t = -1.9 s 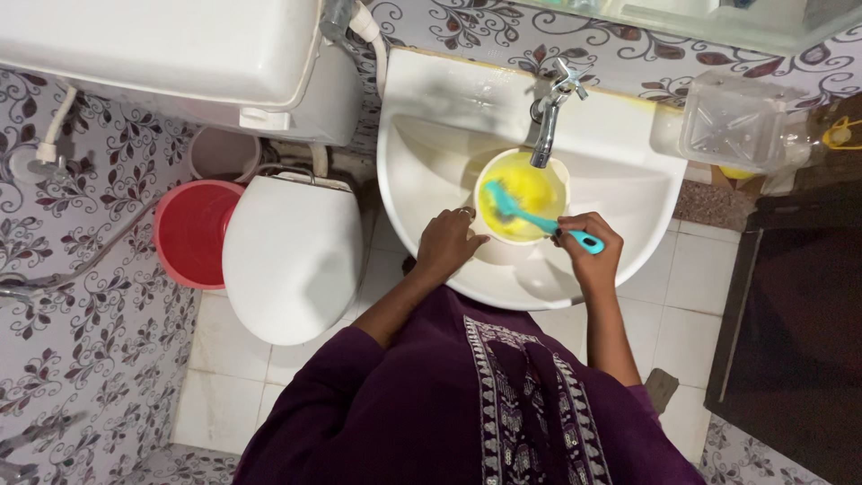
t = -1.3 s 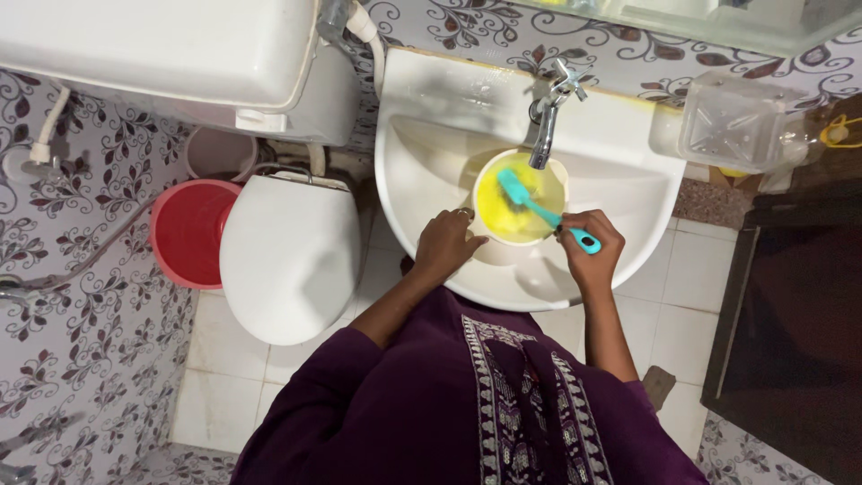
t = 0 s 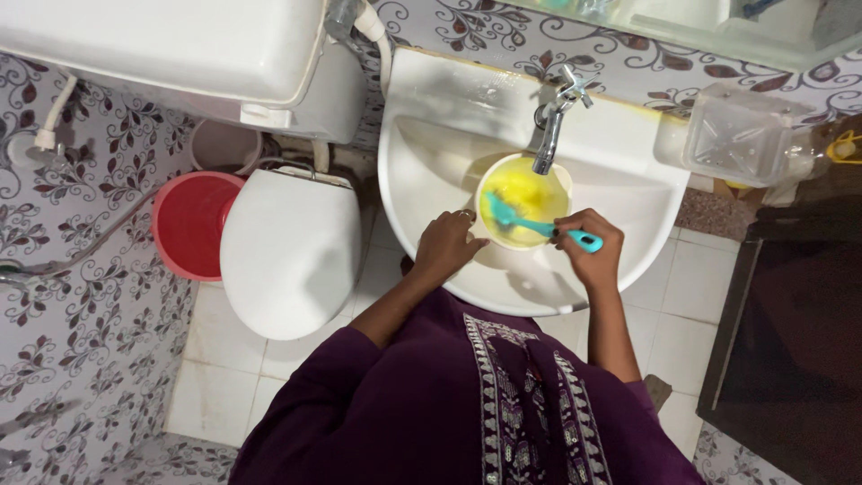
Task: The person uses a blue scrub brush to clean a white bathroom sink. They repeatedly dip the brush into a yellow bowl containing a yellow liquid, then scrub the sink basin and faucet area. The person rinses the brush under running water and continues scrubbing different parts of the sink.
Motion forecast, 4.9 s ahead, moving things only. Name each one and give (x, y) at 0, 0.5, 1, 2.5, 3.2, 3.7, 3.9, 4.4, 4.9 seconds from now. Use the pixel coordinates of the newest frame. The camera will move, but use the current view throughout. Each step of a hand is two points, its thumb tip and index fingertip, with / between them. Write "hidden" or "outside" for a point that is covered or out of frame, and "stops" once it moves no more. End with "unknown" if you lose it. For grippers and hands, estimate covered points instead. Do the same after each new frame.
turquoise scrub brush: (541, 228) (546, 231) (544, 231) (573, 218) (552, 228) (548, 230) (552, 222) (549, 227) (571, 232)
right hand: (563, 236)/(559, 228) (569, 240)/(565, 232) (566, 239)/(563, 231) (599, 239)/(597, 229) (580, 235)/(577, 230) (575, 240)/(571, 232) (572, 237)/(570, 231) (579, 236)/(575, 229) (641, 235)/(636, 236)

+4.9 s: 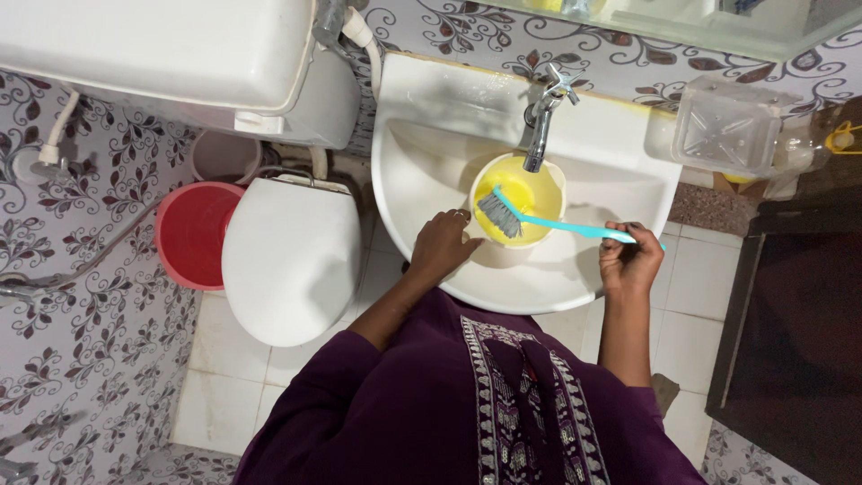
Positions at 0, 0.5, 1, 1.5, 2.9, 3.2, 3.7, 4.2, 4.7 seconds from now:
turquoise scrub brush: (566, 226) (562, 237) (515, 168) (455, 164) (471, 159) (412, 154) (451, 171) (469, 181) (391, 163)
left hand: (482, 244)/(467, 220) (492, 244)/(480, 201) (540, 196)/(531, 185) (479, 166)/(493, 163) (496, 189)/(493, 178) (445, 170)/(439, 161) (478, 195)/(477, 186) (486, 207)/(486, 199) (422, 198)/(422, 190)
right hand: (634, 228)/(629, 228) (600, 240)/(598, 237) (491, 209)/(518, 185) (430, 200)/(431, 168) (434, 172)/(448, 153) (384, 183)/(389, 154) (411, 192)/(423, 169) (428, 199)/(440, 177) (364, 197)/(366, 167)

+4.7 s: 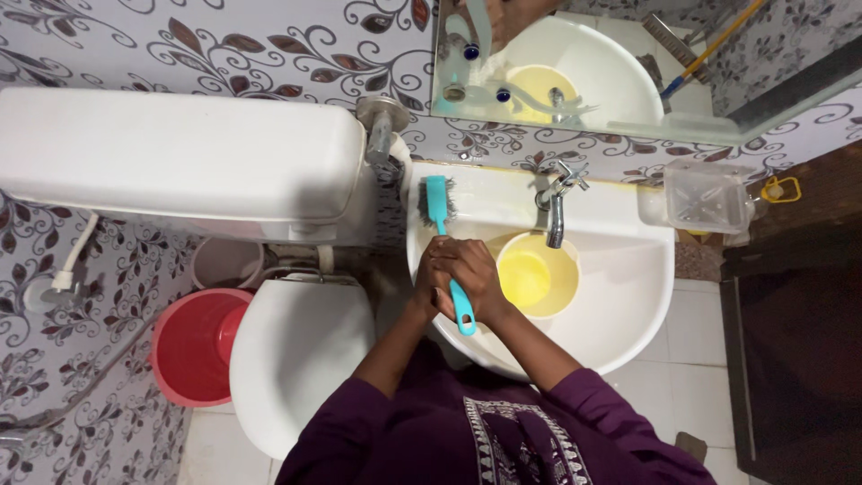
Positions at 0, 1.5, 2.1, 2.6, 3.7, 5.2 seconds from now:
turquoise scrub brush: (448, 255) (524, 245) (527, 238) (494, 227) (488, 238) (503, 233)
left hand: (472, 282)/(470, 275) (536, 254)/(532, 246) (535, 248)/(533, 239) (505, 236)/(506, 224) (497, 240)/(493, 234) (510, 241)/(510, 237)
right hand: (435, 288)/(437, 261) (512, 268)/(518, 243) (518, 259)/(523, 236) (487, 257)/(489, 228) (488, 270)/(488, 242) (499, 265)/(502, 237)

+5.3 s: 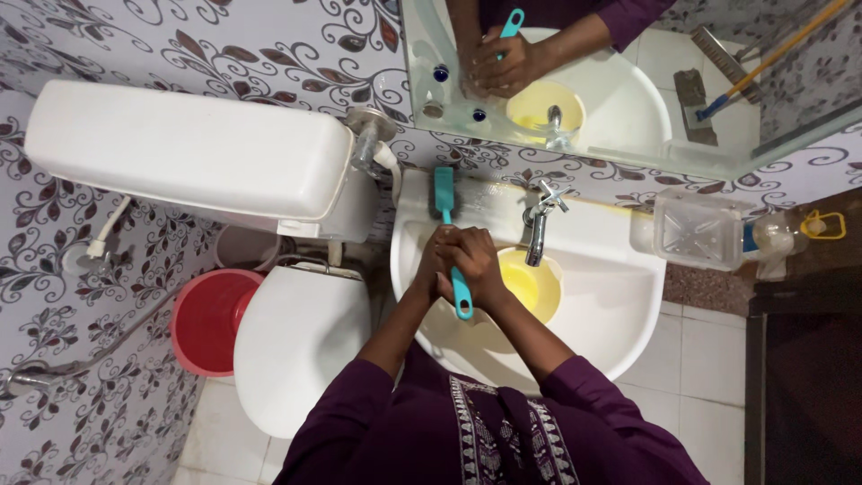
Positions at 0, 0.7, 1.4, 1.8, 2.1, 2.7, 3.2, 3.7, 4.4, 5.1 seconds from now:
turquoise scrub brush: (453, 242) (456, 251) (499, 257) (434, 241) (503, 262) (416, 243) (502, 275) (400, 222) (460, 232) (496, 250)
left hand: (468, 251)/(470, 246) (471, 256)/(472, 247) (513, 267)/(513, 256) (453, 248)/(453, 240) (521, 276)/(519, 269) (434, 252)/(434, 245) (512, 280)/(515, 276) (417, 231)/(422, 222) (478, 244)/(479, 237) (513, 261)/(515, 256)
right hand: (440, 276)/(444, 248) (435, 282)/(440, 257) (472, 283)/(481, 263) (420, 279)/(420, 253) (479, 288)/(486, 269) (400, 281)/(399, 254) (476, 300)/(486, 280) (383, 258)/(381, 231) (431, 264)/(438, 242) (468, 275)/(482, 256)

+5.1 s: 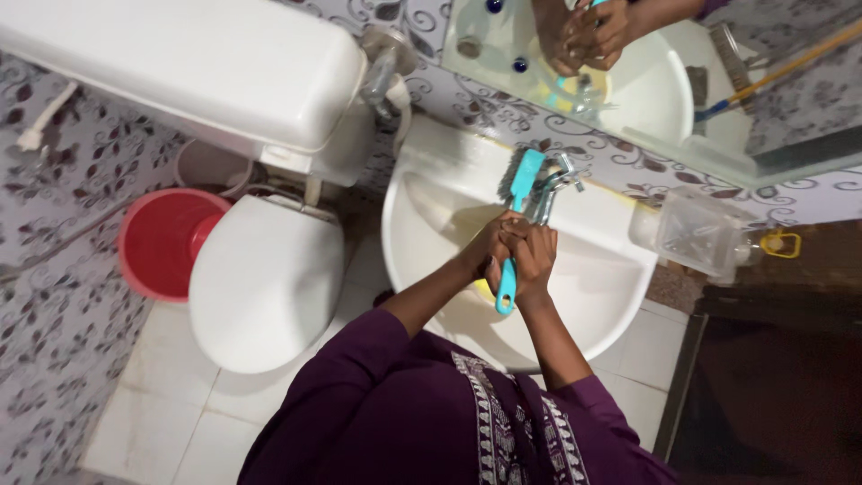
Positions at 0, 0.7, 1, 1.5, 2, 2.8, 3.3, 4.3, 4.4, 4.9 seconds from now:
turquoise scrub brush: (513, 230) (497, 236) (493, 241) (463, 231) (466, 241) (504, 250) (439, 233) (429, 221) (425, 235) (415, 254)
left hand: (523, 245)/(524, 239) (510, 261)/(511, 246) (504, 257)/(504, 250) (476, 245)/(477, 233) (480, 255)/(479, 245) (517, 266)/(516, 255) (455, 241)/(451, 233) (457, 243)/(453, 232) (451, 248)/(449, 242) (433, 253)/(427, 242)
right hand: (487, 254)/(504, 236) (473, 260)/(485, 243) (465, 268)/(479, 249) (442, 266)/(452, 241) (440, 271)/(450, 251) (476, 275)/(492, 256) (419, 268)/(428, 243) (408, 260)/(416, 235) (405, 276)/(412, 248) (401, 302)/(399, 273)

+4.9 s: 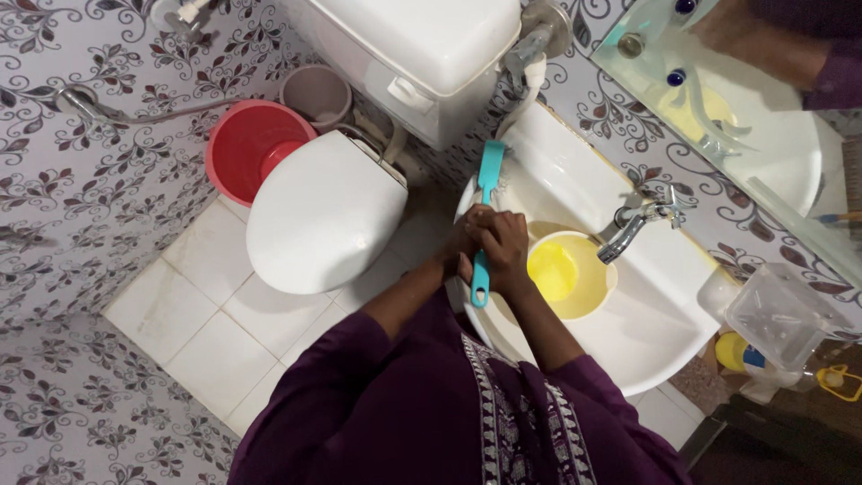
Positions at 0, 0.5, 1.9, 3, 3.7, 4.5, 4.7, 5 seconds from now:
turquoise scrub brush: (485, 222) (478, 231) (436, 274) (581, 421) (618, 377) (644, 378) (581, 314) (583, 295)
left hand: (498, 234)/(496, 221) (493, 256)/(498, 245) (443, 296)/(446, 278) (546, 433)/(556, 433) (608, 409)/(605, 395) (536, 288)/(526, 244) (524, 282)/(520, 251) (522, 282)/(521, 254)
right hand: (459, 255)/(470, 226) (452, 261)/(466, 239) (400, 284)/(423, 270) (551, 411)/(582, 415) (618, 391)/(652, 389) (600, 378)/(611, 375) (563, 330)/(577, 314) (567, 317)/(582, 307)

